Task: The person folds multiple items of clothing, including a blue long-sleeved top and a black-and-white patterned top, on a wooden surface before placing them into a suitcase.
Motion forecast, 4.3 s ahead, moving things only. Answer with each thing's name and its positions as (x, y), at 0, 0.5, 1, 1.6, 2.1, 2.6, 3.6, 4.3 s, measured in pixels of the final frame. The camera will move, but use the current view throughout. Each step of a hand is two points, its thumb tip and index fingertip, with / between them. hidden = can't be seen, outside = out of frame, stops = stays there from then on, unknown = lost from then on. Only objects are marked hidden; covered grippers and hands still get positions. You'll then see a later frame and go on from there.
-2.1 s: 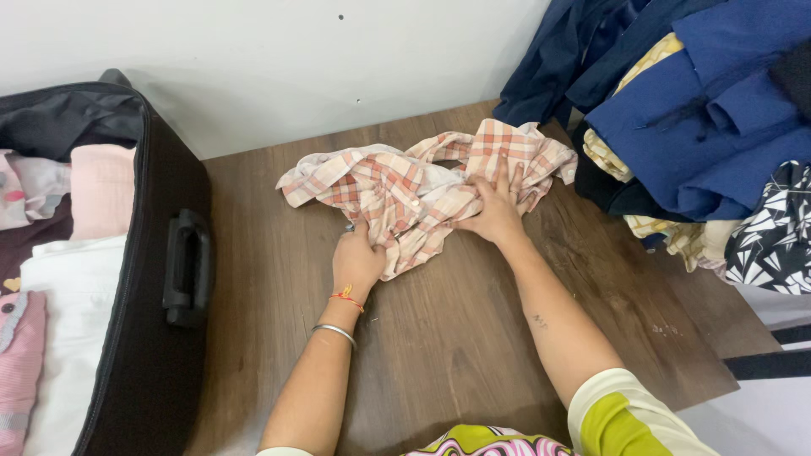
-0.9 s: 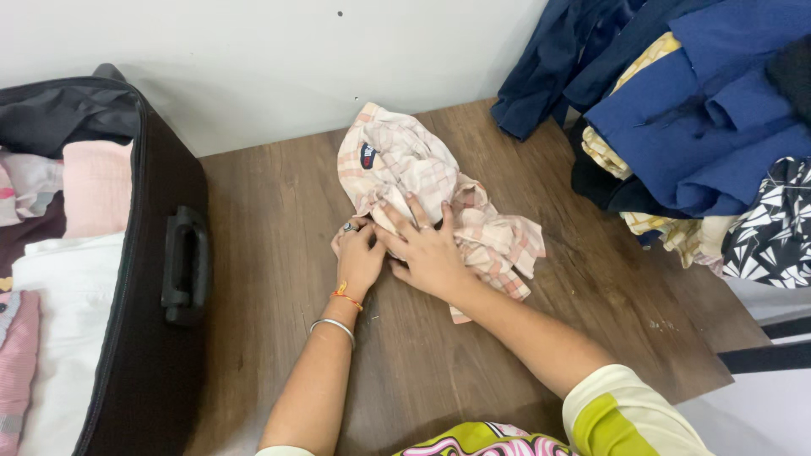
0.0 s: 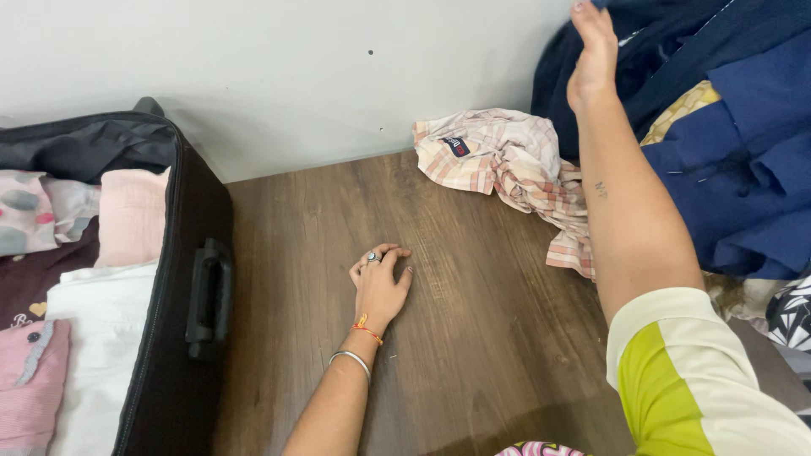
peach plaid shirt: (513, 162) (513, 162) (513, 162) (513, 162) (513, 162) (599, 208) (494, 241) (618, 102)
navy long-sleeved top with patterned trim: (564, 63) (337, 240) (357, 238) (359, 269) (356, 284) (356, 286) (329, 270) (329, 270)
left hand: (408, 271)/(406, 256) (337, 252)/(345, 236) (360, 263)/(370, 245) (296, 289)/(295, 275) (329, 336)/(323, 256) (386, 268)/(378, 243) (352, 263)/(350, 243) (353, 264)/(353, 248)
right hand: (575, 13)/(574, 7) (418, 363)/(396, 334) (492, 214)/(501, 192) (509, 222)/(521, 209) (389, 345)/(383, 329) (523, 204)/(535, 164) (508, 240)/(496, 212) (659, 59)/(714, 9)

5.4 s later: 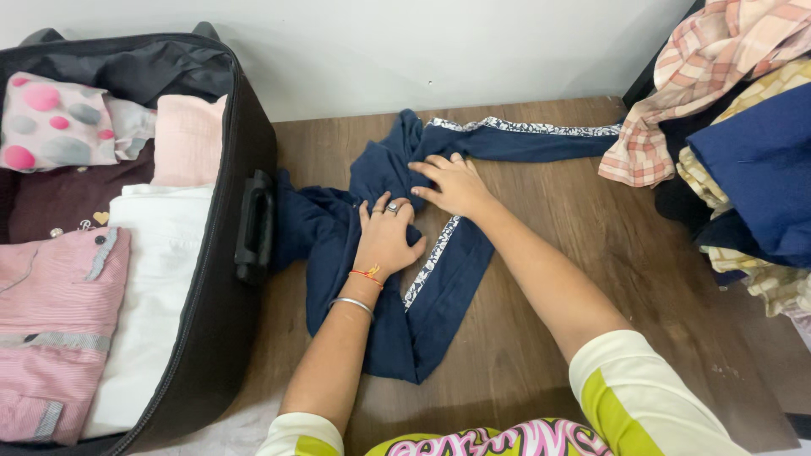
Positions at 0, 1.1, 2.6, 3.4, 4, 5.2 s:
navy long-sleeved top with patterned trim: (380, 228) (443, 258) (490, 282) (451, 260) (446, 270) (444, 265)
left hand: (424, 242)/(408, 216) (424, 208)/(422, 188) (474, 236)/(453, 224) (371, 134)/(351, 102) (438, 225)/(446, 210) (438, 215)/(440, 202)
right hand: (418, 190)/(417, 159) (468, 221)/(473, 219) (633, 169)/(635, 150) (574, 134)/(591, 119) (459, 217)/(455, 211) (456, 215)/(455, 203)

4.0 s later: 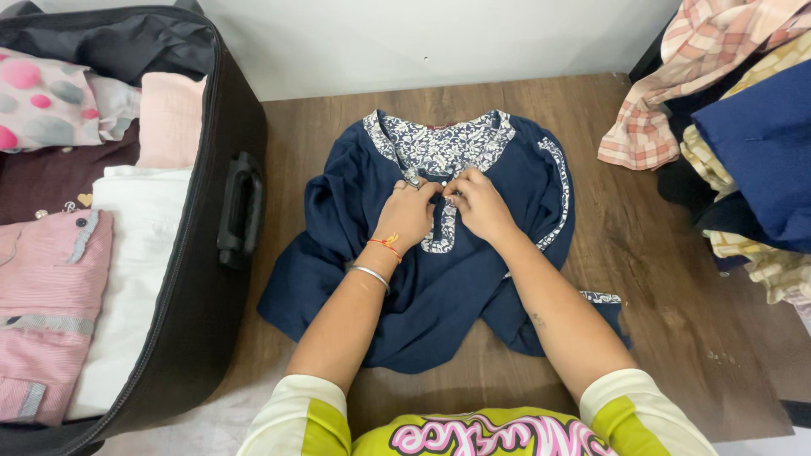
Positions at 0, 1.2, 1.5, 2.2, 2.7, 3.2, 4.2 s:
left hand: (430, 206)/(438, 191) (429, 197)/(431, 183) (434, 201)/(434, 191) (435, 201)/(431, 177) (442, 201)/(433, 164) (432, 198)/(438, 173) (431, 197)/(428, 198)

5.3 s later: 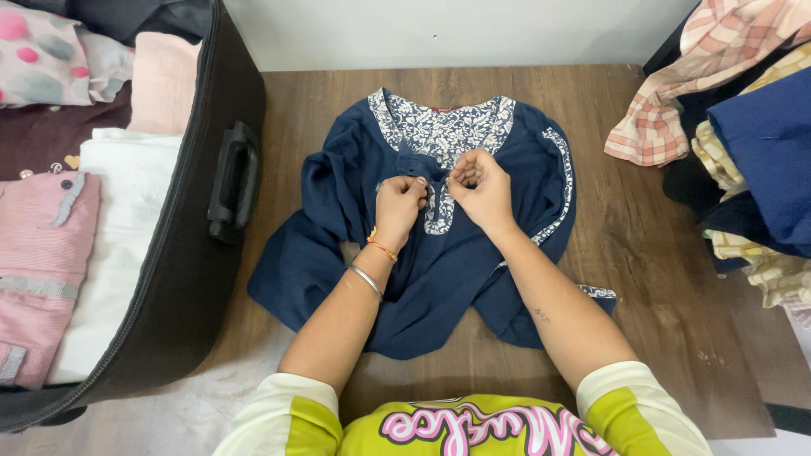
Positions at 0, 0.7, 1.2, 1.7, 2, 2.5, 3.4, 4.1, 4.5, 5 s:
left hand: (424, 177)/(429, 189) (435, 186)/(434, 183) (437, 189)/(435, 180) (437, 192)/(439, 183) (436, 194)/(437, 183) (437, 182)/(430, 179) (429, 182)/(429, 166) (424, 181)/(419, 165) (432, 188)/(431, 170) (429, 176)/(423, 170)

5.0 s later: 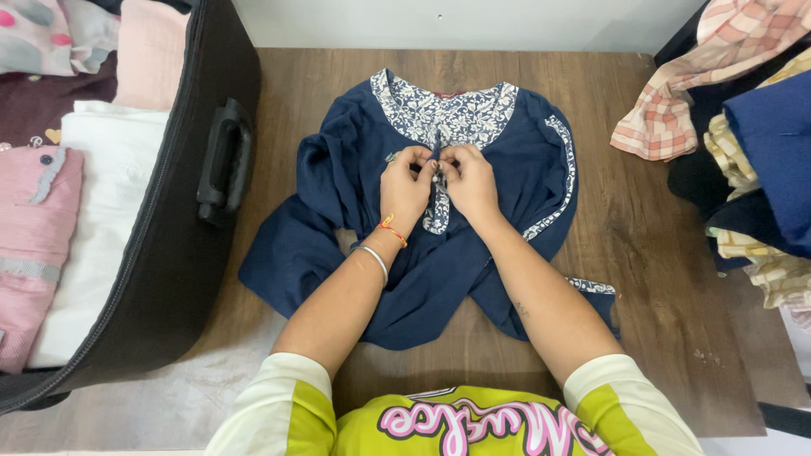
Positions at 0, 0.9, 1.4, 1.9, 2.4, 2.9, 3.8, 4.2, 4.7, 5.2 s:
left hand: (433, 162)/(427, 155) (441, 166)/(437, 158) (445, 168)/(439, 157) (441, 164)/(439, 162) (434, 156)/(431, 159) (438, 162)/(432, 152) (447, 173)/(443, 160) (439, 164)/(428, 158) (452, 173)/(441, 165) (417, 146)/(411, 135)
right hand: (443, 164)/(445, 157) (452, 160)/(450, 152) (450, 162)/(468, 146) (453, 160)/(484, 149) (441, 173)/(457, 154) (453, 163)/(455, 155) (454, 166)/(452, 158) (442, 167)/(440, 155) (455, 162)/(454, 162) (507, 142)/(524, 127)

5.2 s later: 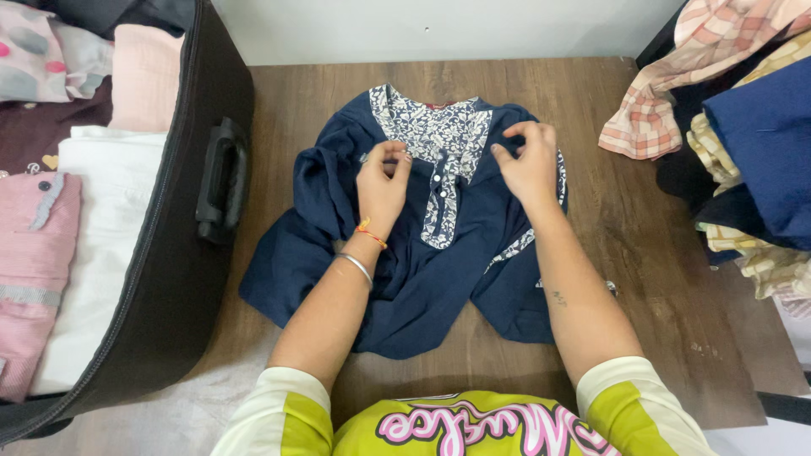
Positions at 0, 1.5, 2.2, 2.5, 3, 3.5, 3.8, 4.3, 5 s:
navy long-sleeved top with patterned trim: (428, 238) (535, 99) (431, 190) (449, 197) (440, 227) (432, 228) (418, 249) (428, 232) (433, 213)
left hand: (407, 156)/(401, 146) outside (426, 169)/(390, 138) (447, 195)/(438, 149) (364, 296)/(400, 221) (416, 158)/(403, 122) (410, 160)/(400, 124) (411, 155)/(392, 119) (404, 146)/(375, 116)
right hand: (495, 150)/(511, 136) outside (529, 136)/(514, 119) (580, 208)/(584, 193) (567, 180)/(574, 185) (506, 150)/(515, 147) (440, 229)/(439, 231) (528, 176)/(528, 158) (500, 186)/(511, 155)

